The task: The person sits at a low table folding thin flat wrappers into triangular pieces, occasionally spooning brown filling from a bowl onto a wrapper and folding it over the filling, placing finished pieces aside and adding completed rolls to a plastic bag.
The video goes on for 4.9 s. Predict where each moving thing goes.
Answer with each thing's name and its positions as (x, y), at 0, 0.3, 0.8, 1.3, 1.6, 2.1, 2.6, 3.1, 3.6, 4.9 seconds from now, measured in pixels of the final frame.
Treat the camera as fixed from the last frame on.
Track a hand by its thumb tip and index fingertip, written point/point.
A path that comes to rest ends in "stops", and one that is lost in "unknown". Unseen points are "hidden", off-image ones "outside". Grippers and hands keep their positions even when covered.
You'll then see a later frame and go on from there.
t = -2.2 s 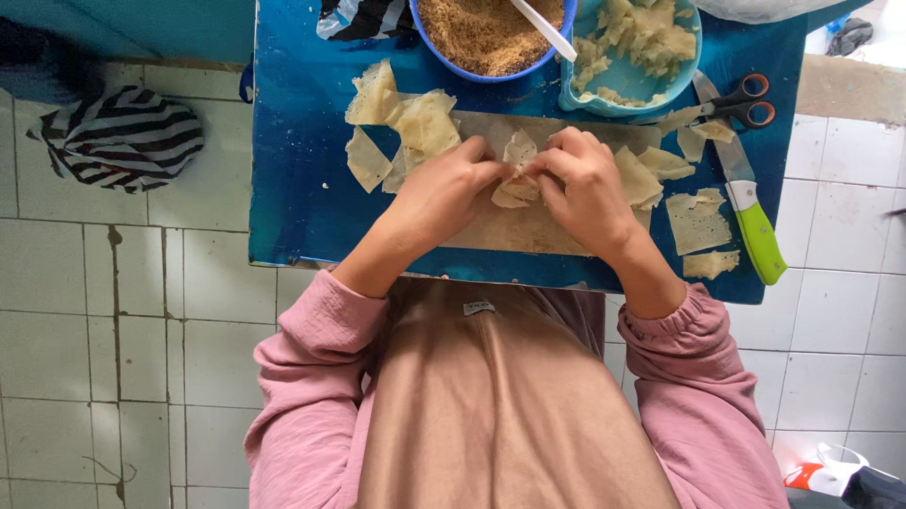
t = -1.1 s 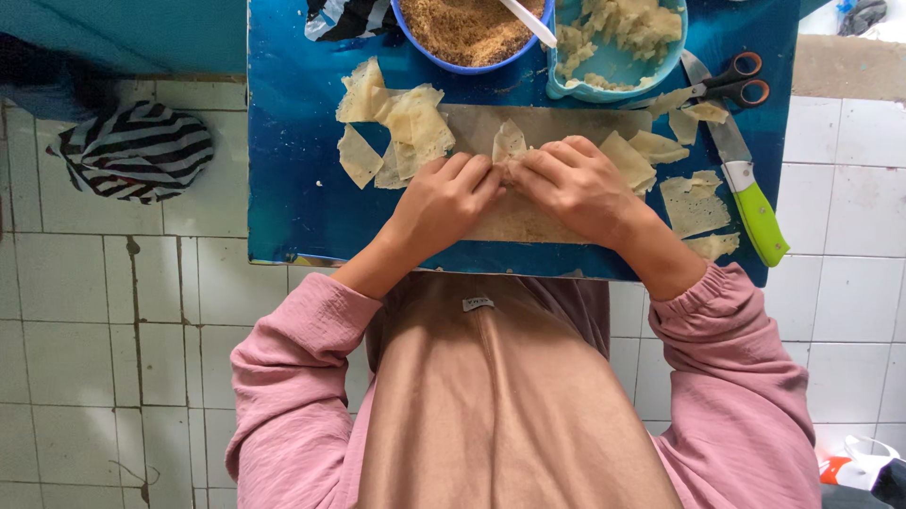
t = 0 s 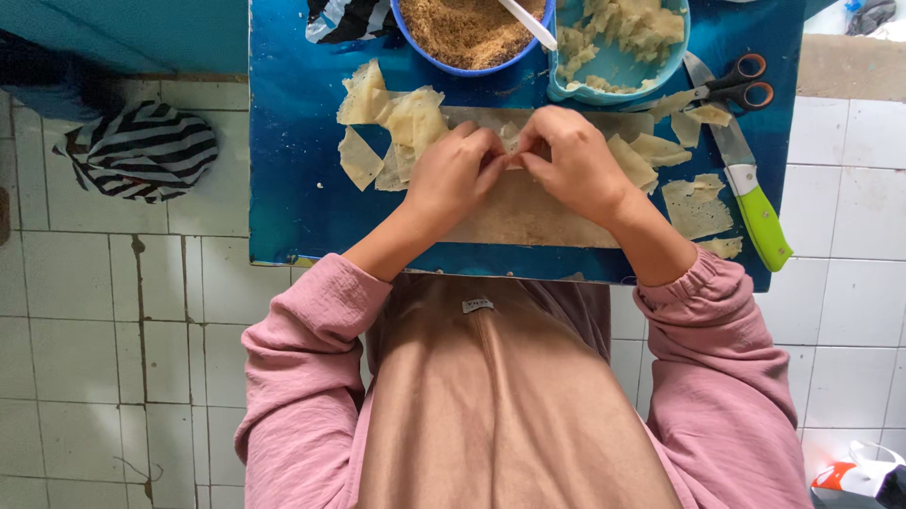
thin pastry wrapper: (511, 147) (511, 150) (512, 144) (509, 142) (511, 140) (515, 140) (514, 130) (505, 110) outside hidden
left hand: (505, 161)/(496, 153) (490, 180)/(499, 165) (503, 155)/(498, 150) (500, 159)/(491, 150) (503, 153)/(490, 144) (490, 153)/(496, 142) (491, 153)/(504, 122) (451, 130)/(457, 93) (374, 99)/(362, 72) (455, 140)/(481, 138)
right hand: (521, 156)/(525, 150) (529, 183)/(521, 166) (526, 153)/(528, 147) (523, 149)/(529, 143) (524, 160)/(519, 146) (523, 163)/(522, 137) (524, 134)/(523, 125) (515, 122)/(521, 107) outside (475, 181)/(460, 166)

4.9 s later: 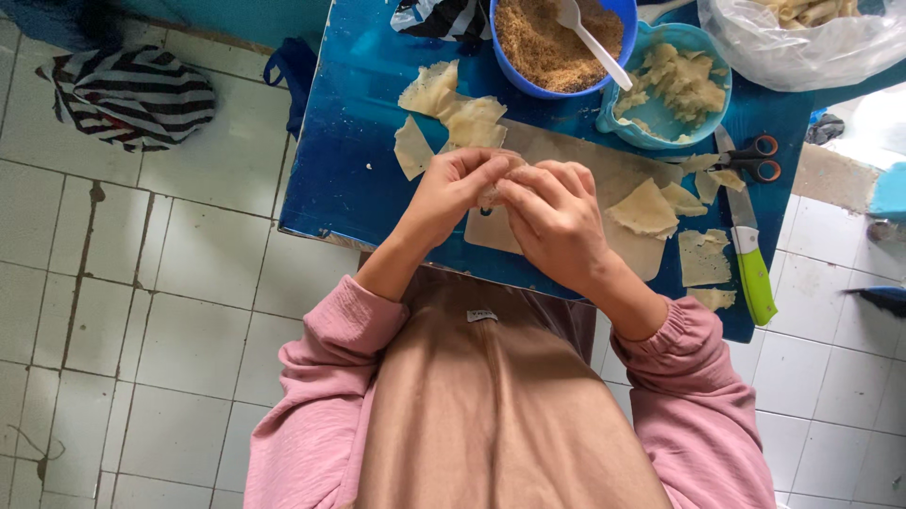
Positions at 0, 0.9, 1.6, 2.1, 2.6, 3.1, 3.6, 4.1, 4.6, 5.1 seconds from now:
white plastic spoon: (592, 42) (592, 42) (592, 42) (592, 42) (592, 42) (592, 42) (592, 42) (586, 50) (601, 17) (626, 37)
thin pastry wrapper: (498, 181) (544, 173) (549, 172) (553, 173) (552, 166) (542, 169) (553, 172) (559, 172) stops
small wrapper scrap: (412, 147) (417, 155) (553, 200) (557, 195) (550, 191) (547, 194) (551, 195) stops
left hand: (501, 157)/(521, 161) (413, 136)/(398, 125) (536, 191)/(534, 166) (535, 191)/(534, 185) (532, 184)/(527, 169) (533, 184)/(517, 172) (532, 186)/(514, 177) (536, 185)/(533, 168) stops
right hand: (518, 198)/(511, 181) (571, 170)/(575, 150) (562, 195)/(571, 182) (606, 144)/(615, 133) (592, 178)/(576, 147) (578, 186)/(553, 141) (632, 152)/(645, 132) (600, 78)/(620, 58) (632, 13)/(611, 19) (714, 17)/(676, 28)

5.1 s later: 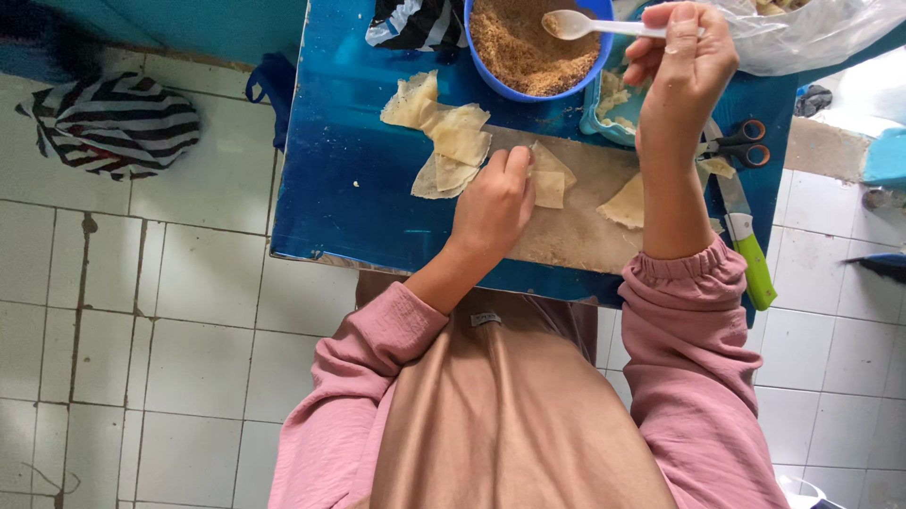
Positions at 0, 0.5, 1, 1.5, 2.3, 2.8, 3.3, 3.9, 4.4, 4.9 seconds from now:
white plastic spoon: (606, 27) (592, 182) (560, 202) (562, 68) stops
thin pastry wrapper: (552, 167) (542, 169) (540, 172) (543, 170) (533, 175) (534, 172) (535, 172) (532, 169) (532, 164) (525, 175)
left hand: (531, 182)/(528, 160) (520, 184)/(520, 162) (522, 180)/(519, 162) (531, 185)/(526, 182) (528, 190)/(523, 185) (523, 216)/(527, 185) (519, 199)/(520, 188) (523, 186)/(519, 180) (518, 171)/(516, 164) (499, 200)/(508, 175)
right hand: (692, 1)/(656, 14) (657, 189)/(632, 182) (577, 248)/(577, 231) (591, 97)/(602, 85) (551, 181)/(555, 173) (552, 195)/(553, 186) (551, 196)/(548, 183) (548, 187)/(550, 177) (547, 182)/(543, 169) (536, 184)/(543, 173)

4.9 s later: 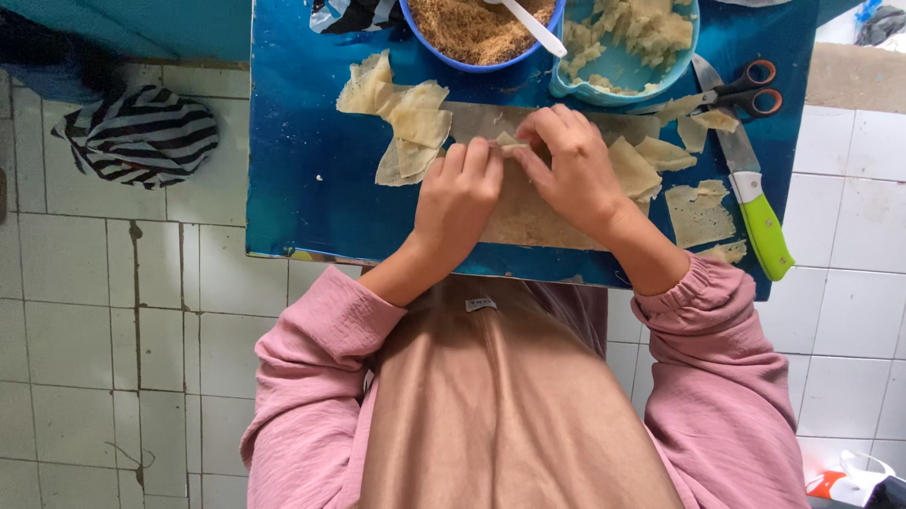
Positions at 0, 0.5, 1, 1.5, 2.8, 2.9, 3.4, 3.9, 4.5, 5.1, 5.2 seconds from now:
thin pastry wrapper: (508, 143) (500, 127) (502, 117) hidden hidden hidden hidden hidden hidden hidden hidden
thin pastry wrapper: hidden hidden hidden hidden (474, 142) (496, 135) (518, 172) stops
left hand: (483, 173)/(489, 146) (467, 144)/(473, 92) (423, 120)/(408, 75) (377, 89)/(369, 72) (477, 149)/(470, 138) (481, 149)/(474, 141) (500, 162)/(491, 156) (501, 171)/(493, 159) stops
right hand: (521, 152)/(528, 139) (520, 141)/(512, 120) (514, 125)/(519, 113) outside (489, 135)/(500, 123) (508, 138)/(515, 124) (581, 132)/(582, 113) (607, 95)/(607, 84) (564, 178)/(532, 142) (581, 178)/(539, 145) (593, 159)/(559, 128)

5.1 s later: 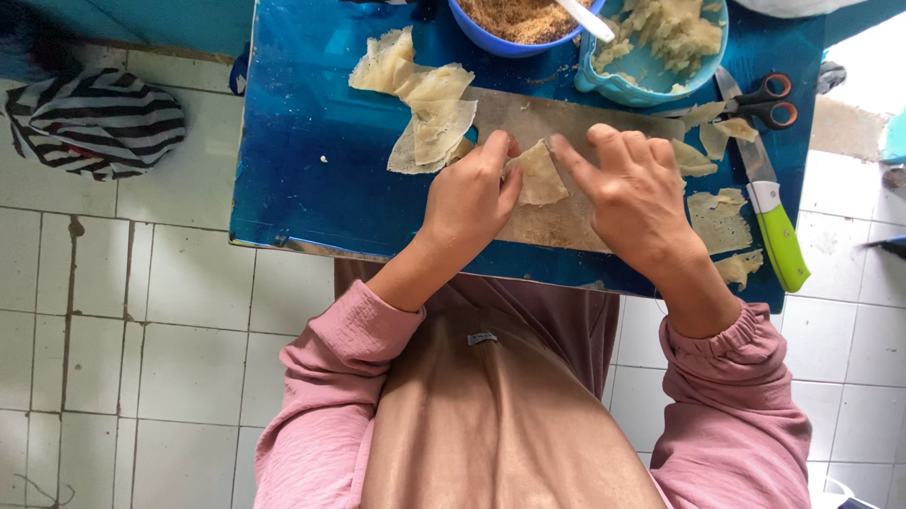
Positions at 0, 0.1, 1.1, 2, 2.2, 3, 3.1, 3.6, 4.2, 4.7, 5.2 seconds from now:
white plastic spoon: (583, 14) (583, 14) outside (579, 194) (566, 216) outside stops
thin pastry wrapper: (538, 175) (538, 176) (527, 176) (517, 186) (516, 187) (521, 193) (520, 192) (519, 192) (519, 188) stops
left hand: (520, 168)/(511, 154) (519, 168)/(510, 154) (503, 169)/(502, 152) (486, 188)/(486, 156) (491, 189)/(490, 153) (503, 195)/(498, 181) (503, 194)/(496, 182) (506, 196)/(499, 185) (506, 200)/(509, 182) (500, 206)/(507, 194) (496, 212)/(502, 198)
right hand: (602, 181)/(562, 143) (615, 162)/(583, 127) outside (640, 208)/(615, 197) (601, 252)/(592, 235) (599, 39)/(620, 4) (575, 111)/(591, 101) (541, 213)/(547, 202) (531, 198)/(537, 175) (522, 230)/(523, 209) (522, 207)/(527, 200)

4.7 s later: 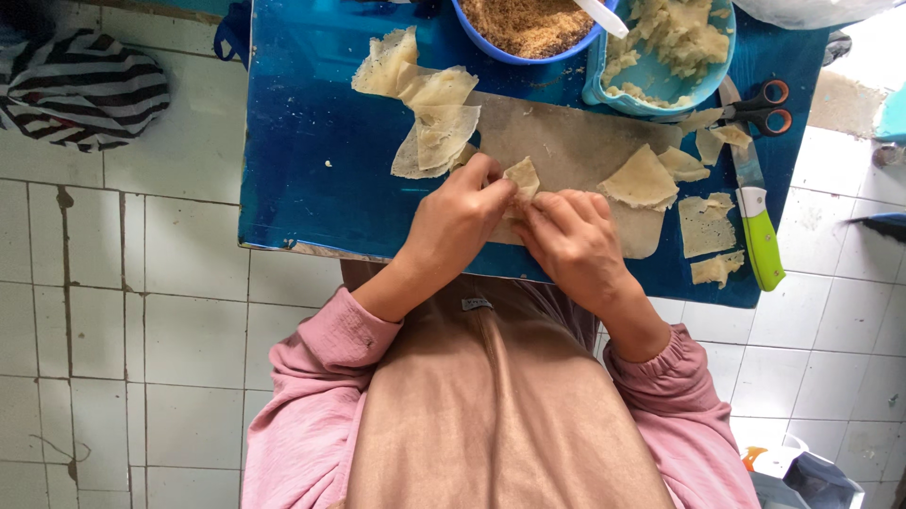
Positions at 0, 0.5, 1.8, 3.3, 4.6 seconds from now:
thin pastry wrapper: (521, 184) (522, 181) (526, 176) (526, 145) (527, 168)
left hand: (502, 203)/(510, 193) (498, 209)/(505, 195) (503, 187)/(502, 182) (470, 136)/(486, 90) (513, 180)/(517, 159)
right hand: (522, 227)/(525, 208) (524, 204)/(528, 198) (530, 197)/(531, 186) (530, 156)/(536, 140) (540, 170)/(563, 157)

